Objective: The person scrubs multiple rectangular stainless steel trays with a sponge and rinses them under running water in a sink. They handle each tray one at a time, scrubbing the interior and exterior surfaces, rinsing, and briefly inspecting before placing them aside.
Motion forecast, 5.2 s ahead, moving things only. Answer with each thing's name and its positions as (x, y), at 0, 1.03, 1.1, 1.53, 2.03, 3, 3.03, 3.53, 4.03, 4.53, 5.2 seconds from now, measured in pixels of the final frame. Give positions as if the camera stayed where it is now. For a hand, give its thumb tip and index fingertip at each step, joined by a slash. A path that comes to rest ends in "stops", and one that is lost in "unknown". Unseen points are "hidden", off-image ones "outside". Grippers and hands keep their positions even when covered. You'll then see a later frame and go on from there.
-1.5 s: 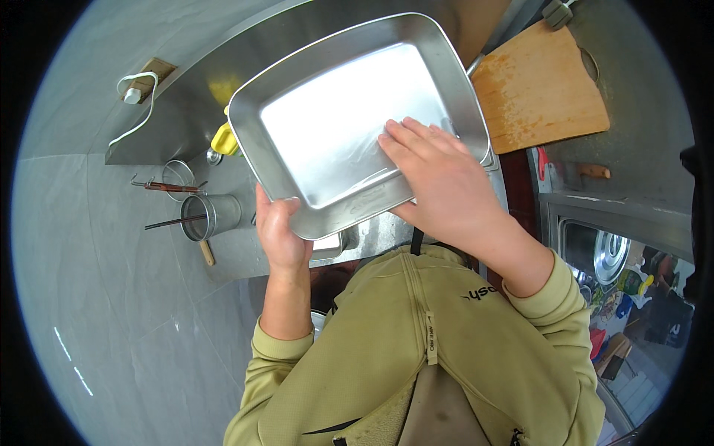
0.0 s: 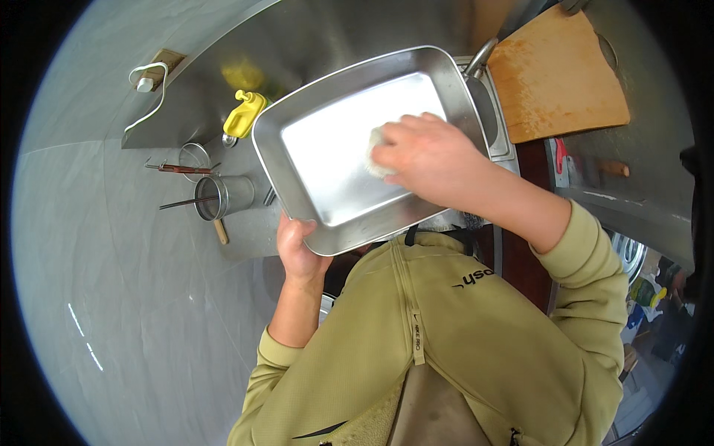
rectangular stainless steel tray: (366, 149) (372, 152) (349, 151) (369, 145) (381, 149) (342, 148) (345, 149) (347, 147) (365, 155) (362, 153) (377, 148)
small whitish scrubbing cloth: (379, 153) (336, 164) (368, 130) (342, 181) (343, 183) (399, 109) (400, 110) (406, 110) (447, 121) (396, 136) (338, 156)
left hand: (308, 225)/(312, 182) (297, 226)/(304, 184) (287, 228)/(293, 185) (282, 226)/(291, 183) (296, 218)/(301, 178) (255, 228)/(274, 194) (256, 228)/(275, 193) (255, 230)/(274, 194) (276, 243)/(286, 182) (279, 243)/(283, 187) (312, 233)/(308, 177)
right hand: (399, 179)/(387, 167) (378, 173)/(370, 169) (391, 143)/(382, 140) (385, 176)/(378, 174) (381, 171)/(374, 167) (432, 175)/(400, 159) (429, 183)/(395, 169) (435, 185)/(389, 169) (394, 210)/(359, 152) (424, 159)/(419, 108) (377, 186)/(339, 158)

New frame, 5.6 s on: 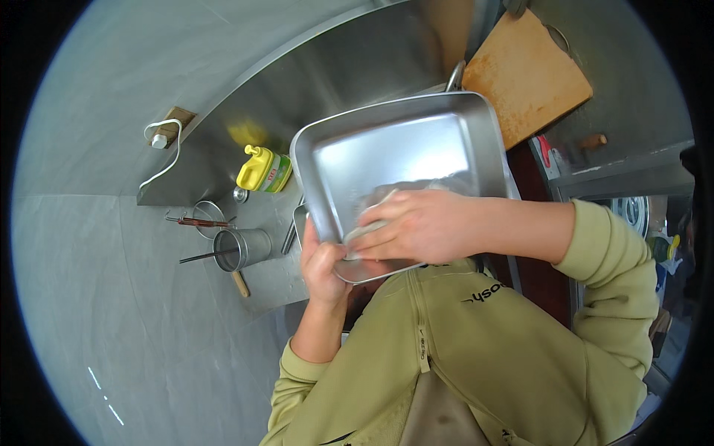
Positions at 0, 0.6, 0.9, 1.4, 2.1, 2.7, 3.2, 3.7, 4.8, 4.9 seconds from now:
rectangular stainless steel tray: (397, 182) (390, 185) (372, 186) (372, 174) (426, 149) (436, 144) (413, 143) (385, 138) (337, 122) (341, 126)
small whitish scrubbing cloth: (364, 234) (381, 205) (382, 131) (422, 162) (487, 186) stops
left hand: (331, 249)/(329, 205) (323, 245)/(332, 208) (308, 251)/(311, 209) (340, 221)/(329, 191) (398, 177)/(396, 165) (419, 168)/(417, 167) (392, 172)/(385, 161) (383, 177)/(358, 150) (291, 218)/(293, 180) (293, 219)/(294, 181)
right hand: (404, 236)/(370, 237) (410, 214)/(377, 206) (419, 165)/(388, 145) (437, 160)/(424, 150) (465, 151)/(466, 153) (480, 144)/(476, 128) (447, 143)/(444, 141) (396, 165)/(395, 170) (438, 84)/(425, 78) (441, 87)/(428, 83)

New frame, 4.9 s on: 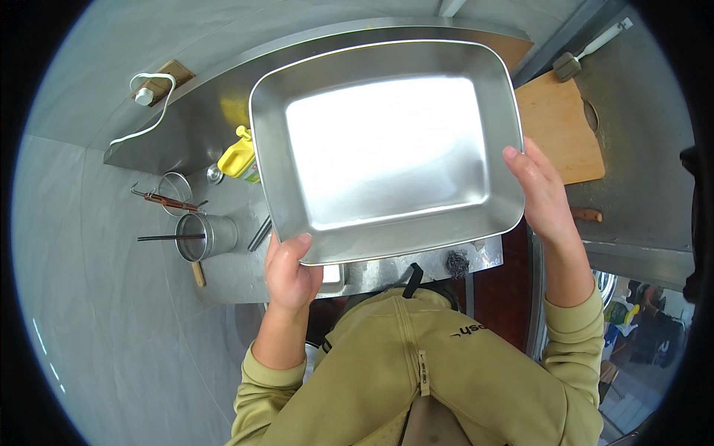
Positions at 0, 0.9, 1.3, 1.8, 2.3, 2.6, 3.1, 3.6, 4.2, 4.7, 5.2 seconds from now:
rectangular stainless steel tray: (387, 152) (420, 162) (423, 172) (426, 187) (407, 208) (400, 154) (410, 158) (444, 177) (428, 171) (308, 209) (307, 252)
left hand: (299, 243)/(307, 196) (345, 238)/(336, 194) (361, 187)/(328, 161) (357, 198)/(338, 171) (352, 226)/(347, 203) (379, 202)/(369, 150) (376, 199)/(392, 175) (434, 176)/(448, 163) (419, 165)/(432, 149) (279, 266)/(262, 250) (314, 315)/(306, 312)
right hand: (508, 150)/(488, 135) (529, 173)/(513, 154) (509, 199)/(511, 164) (508, 209)/(503, 182) (467, 211)/(456, 205) (400, 211)/(403, 209) (437, 197)/(439, 196) (453, 175)/(441, 183) (440, 168)/(429, 171) (435, 197)/(439, 197) (445, 194)/(450, 196)

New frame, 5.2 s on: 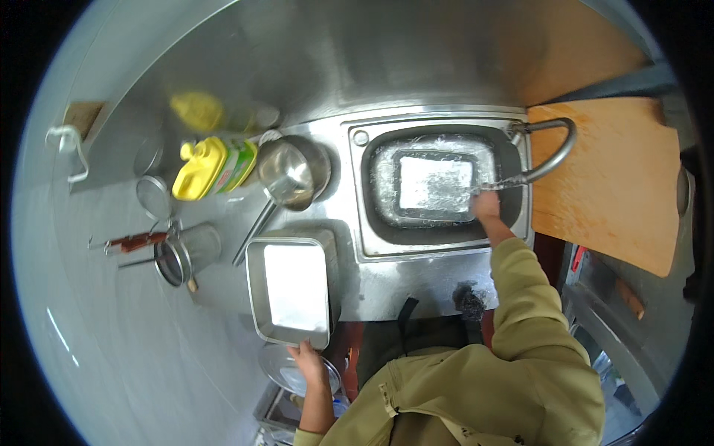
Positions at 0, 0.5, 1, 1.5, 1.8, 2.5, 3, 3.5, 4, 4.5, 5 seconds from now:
rectangular stainless steel tray: (436, 186) (453, 188) (461, 177) (469, 199) (484, 193) (428, 181) (368, 212) (311, 227) (297, 291) (298, 324) (317, 329)
rectangular stainless steel tray: hidden hidden (449, 193) (449, 193) (449, 193) (465, 189) (449, 188) (452, 191) (490, 207) (486, 210) (482, 214)
left hand: (305, 340)/(298, 334) (327, 329)/(328, 335) (409, 273)/(409, 267) (469, 198)/(468, 191) (493, 230)/(488, 210) (386, 225)/(370, 199) (322, 282)/(296, 263) (289, 315)/(270, 289) (279, 354)/(288, 316) (275, 365)/(289, 335) (271, 367)/(248, 329)
right hand: (473, 195)/(478, 196) (492, 193)/(499, 184) (466, 190)/(479, 164) (477, 226)/(491, 195) (494, 223)/(512, 207) (468, 194)/(479, 187) (485, 186)/(485, 186) (493, 186)/(494, 185) (488, 194)/(505, 180) (488, 185)/(479, 160) (487, 179)/(482, 165)

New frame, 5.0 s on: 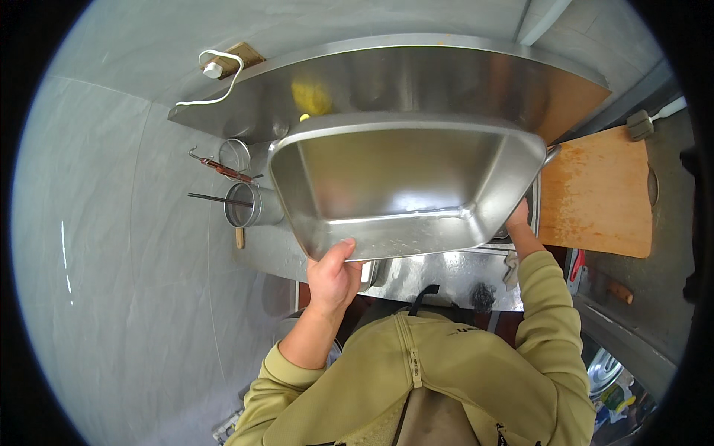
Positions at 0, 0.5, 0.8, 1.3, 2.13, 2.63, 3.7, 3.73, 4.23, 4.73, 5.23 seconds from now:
rectangular stainless steel tray: (402, 187) (410, 234) (416, 242) (370, 221) (342, 248) (344, 240) stops
rectangular stainless steel tray: (496, 205) (491, 203) (493, 212) (488, 199) (488, 222) (479, 196) (509, 195) (509, 194) (501, 191) (473, 191) (460, 202)
left hand: (344, 243)/(338, 214) (341, 250)/(330, 237) (328, 268)/(331, 252) (301, 247)/(292, 225) (337, 295)/(342, 297) (361, 283)/(375, 302) (463, 202)/(459, 200) (460, 197)/(460, 196) (499, 209)/(492, 175) (478, 185)/(468, 155) (452, 191)/(438, 190)
right hand: (504, 196)/(502, 186) (501, 198)/(498, 196) (500, 199)/(498, 197) (501, 196)/(497, 186) (509, 246)/(519, 237) (502, 222)/(505, 209) (528, 235)/(537, 211) (528, 235)/(535, 212) (472, 224)/(473, 221) (462, 234)/(459, 232) (472, 201)/(461, 208)

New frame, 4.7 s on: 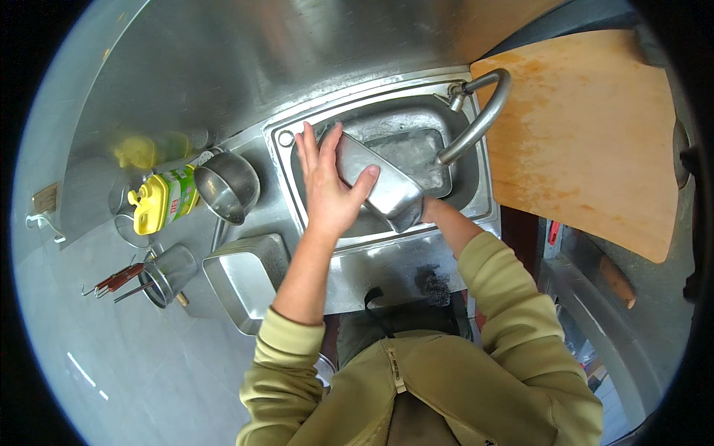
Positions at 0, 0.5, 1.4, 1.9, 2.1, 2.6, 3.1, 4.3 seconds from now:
rectangular stainless steel tray: (370, 181) (341, 233) (330, 290) (333, 275) (339, 276) (350, 307) (341, 295) (331, 259)
small whitish scrubbing cloth: (464, 250) (464, 250) (464, 250) (460, 231) (446, 236) (323, 295) (309, 264) (296, 308)
left hand: (374, 172)/(341, 130) (319, 225)/(300, 231) (295, 299)/(306, 304) (283, 286)/(309, 280) (296, 289)/(319, 271) (303, 325)/(336, 285) (299, 307)/(330, 285) (275, 283)/(304, 275)
right hand: (388, 212)/(384, 206) (384, 171)/(375, 180) (343, 277)/(363, 217) (462, 236)/(463, 221) (446, 249)/(447, 235) (345, 295)/(344, 287) (330, 272)/(321, 260) (323, 319)/(307, 303)

